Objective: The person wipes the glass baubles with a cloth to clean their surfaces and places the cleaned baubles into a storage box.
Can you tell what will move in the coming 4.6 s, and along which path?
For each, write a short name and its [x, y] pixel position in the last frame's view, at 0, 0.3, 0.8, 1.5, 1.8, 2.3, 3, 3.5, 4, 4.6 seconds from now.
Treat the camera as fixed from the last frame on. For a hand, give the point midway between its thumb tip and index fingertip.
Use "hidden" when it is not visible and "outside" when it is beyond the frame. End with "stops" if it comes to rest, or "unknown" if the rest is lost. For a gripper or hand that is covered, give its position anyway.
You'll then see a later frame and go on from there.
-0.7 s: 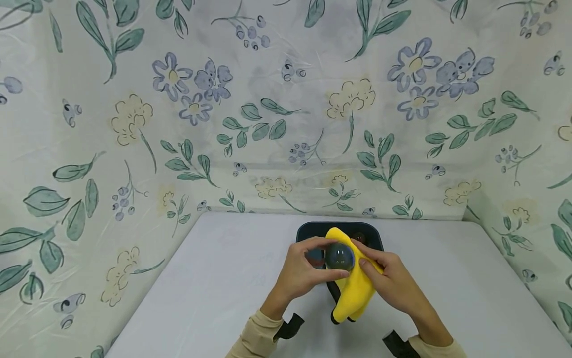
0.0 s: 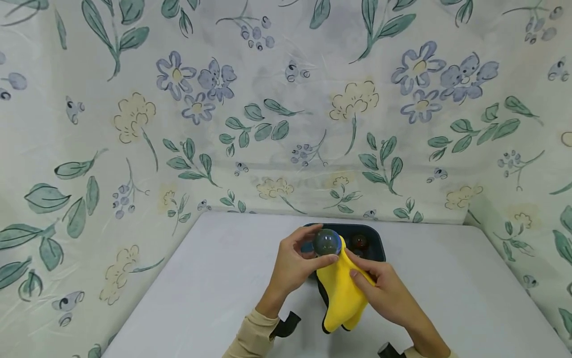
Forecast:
blue glass bauble: [328, 244] [325, 244] [325, 249] [339, 261] [341, 265] [341, 265] [341, 261] [335, 251] [330, 249] [338, 260]
yellow cloth with black trim: [343, 288] [342, 288] [349, 279] [358, 277] [358, 278] [360, 278] [359, 286] [354, 281] [353, 275] [358, 275]
left hand: [316, 239] [315, 240] [314, 245] [328, 260] [330, 262] [330, 262] [330, 257] [321, 245] [317, 245] [327, 259]
right hand: [331, 259] [331, 259] [331, 258] [337, 254] [336, 255] [337, 257] [342, 253] [340, 253] stops

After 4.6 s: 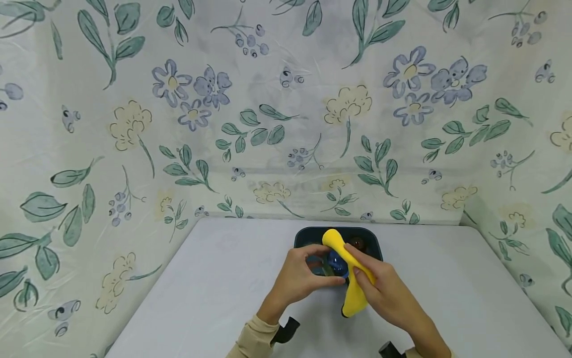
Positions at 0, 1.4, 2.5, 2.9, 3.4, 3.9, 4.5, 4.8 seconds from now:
blue glass bauble: [335, 263] [333, 255] [329, 254] [334, 259] [342, 267] [336, 256] [329, 249] [327, 251]
left hand: [323, 261] [320, 251] [318, 250] [324, 257] [332, 264] [325, 254] [317, 245] [316, 246]

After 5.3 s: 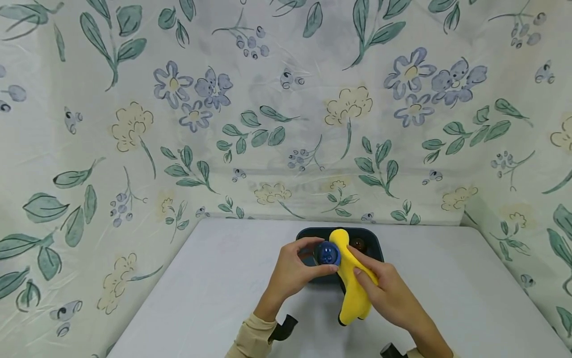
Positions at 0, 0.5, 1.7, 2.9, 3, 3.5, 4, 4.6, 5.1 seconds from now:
blue glass bauble: [326, 255] [332, 261] [341, 268] [325, 249] [325, 250] [331, 258] [339, 268] stops
left hand: [316, 252] [321, 259] [329, 266] [313, 245] [313, 246] [321, 256] [329, 266] stops

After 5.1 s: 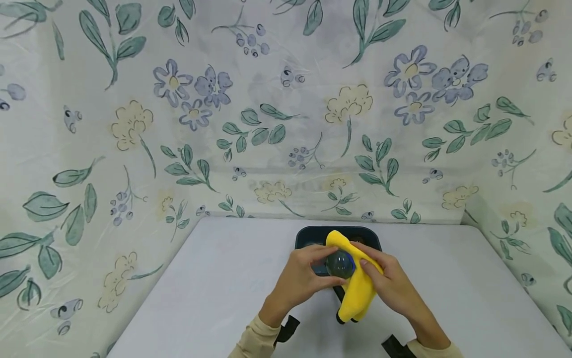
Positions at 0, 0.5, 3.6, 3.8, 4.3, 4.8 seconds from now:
blue glass bauble: [341, 265] [341, 263] [325, 247] [325, 248] [324, 252] [324, 253]
yellow cloth with black trim: [358, 281] [359, 282] hidden [432, 320] [432, 326] [433, 328]
left hand: [327, 262] [327, 260] [311, 245] [311, 246] [312, 250] [312, 252]

